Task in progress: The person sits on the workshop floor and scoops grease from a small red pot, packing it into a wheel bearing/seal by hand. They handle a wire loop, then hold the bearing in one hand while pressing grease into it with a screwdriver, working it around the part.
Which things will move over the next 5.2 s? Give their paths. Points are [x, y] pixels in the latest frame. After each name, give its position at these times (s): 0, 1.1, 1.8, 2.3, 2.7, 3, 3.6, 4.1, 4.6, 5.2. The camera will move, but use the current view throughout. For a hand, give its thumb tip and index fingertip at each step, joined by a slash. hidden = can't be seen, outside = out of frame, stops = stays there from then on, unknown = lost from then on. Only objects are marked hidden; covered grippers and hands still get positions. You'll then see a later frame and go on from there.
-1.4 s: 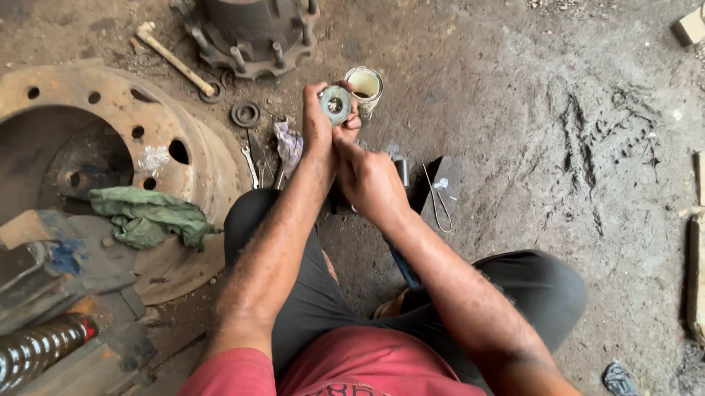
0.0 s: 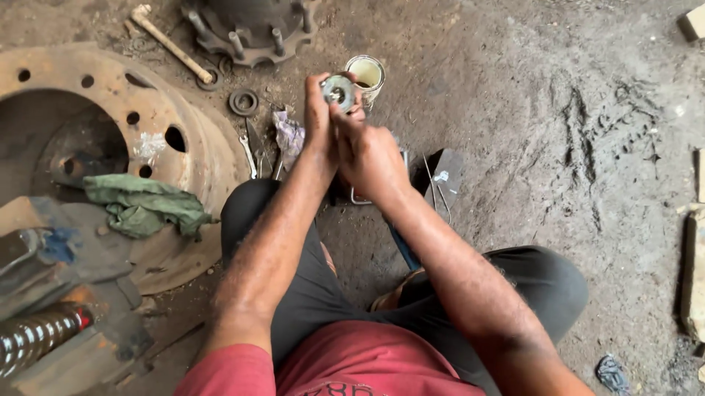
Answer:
round metal part with green seal: [338, 93] [333, 96] [338, 89] [325, 92] [346, 100] [353, 106] [338, 123] [316, 137] [198, 95] [98, 123]
blue-handled screwdriver: [377, 192] [380, 199] [377, 188] [389, 140] [393, 127] [391, 120] [387, 143] [365, 156] [400, 126] [419, 150]
left hand: [320, 73]/[348, 80] [319, 71]/[346, 80] [320, 71]/[351, 81] [308, 73]/[339, 80] [330, 78]/[363, 89] [337, 83]/[365, 92] [317, 131]/[315, 106] [328, 166]/[313, 131] [222, 108]/[205, 87] [124, 124]/[66, 125]
right hand: [342, 137]/[333, 111] [341, 144]/[331, 118] [342, 131]/[333, 110] [398, 93]/[369, 101] [352, 132]/[378, 77] [350, 134]/[369, 83] [338, 139]/[349, 113] [316, 152]/[327, 132] [347, 128]/[355, 96] [375, 145]/[376, 136]

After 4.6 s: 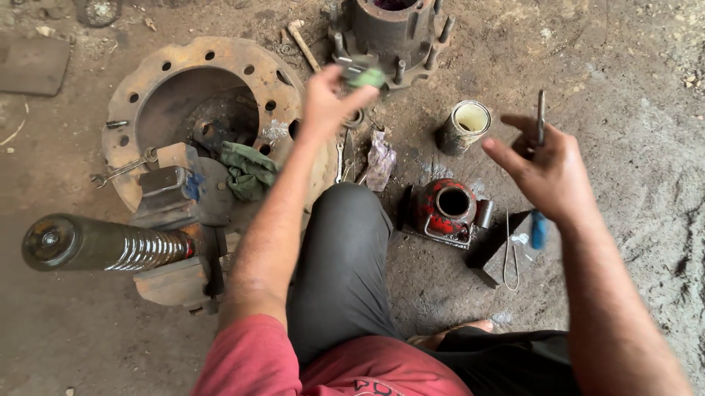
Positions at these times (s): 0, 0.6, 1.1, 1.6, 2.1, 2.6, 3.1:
round metal part with green seal: [362, 76] [267, 73] [280, 59] stops
blue-handled screwdriver: [540, 165] [546, 195] [526, 184] [485, 201] [477, 179] [488, 179] [514, 188]
left hand: [374, 93]/[367, 70] [283, 80]/[245, 67] [470, 118]/[475, 114] [471, 129]/[472, 135] [437, 103]/[444, 102] [362, 79]/[348, 59] [369, 90]/[379, 69]
right hand: [485, 148]/[502, 122] [501, 174]/[503, 165] [508, 159]/[493, 146] [454, 185]/[434, 184] [467, 164]/[448, 175] [473, 168]/[461, 181] [499, 186]/[511, 190]

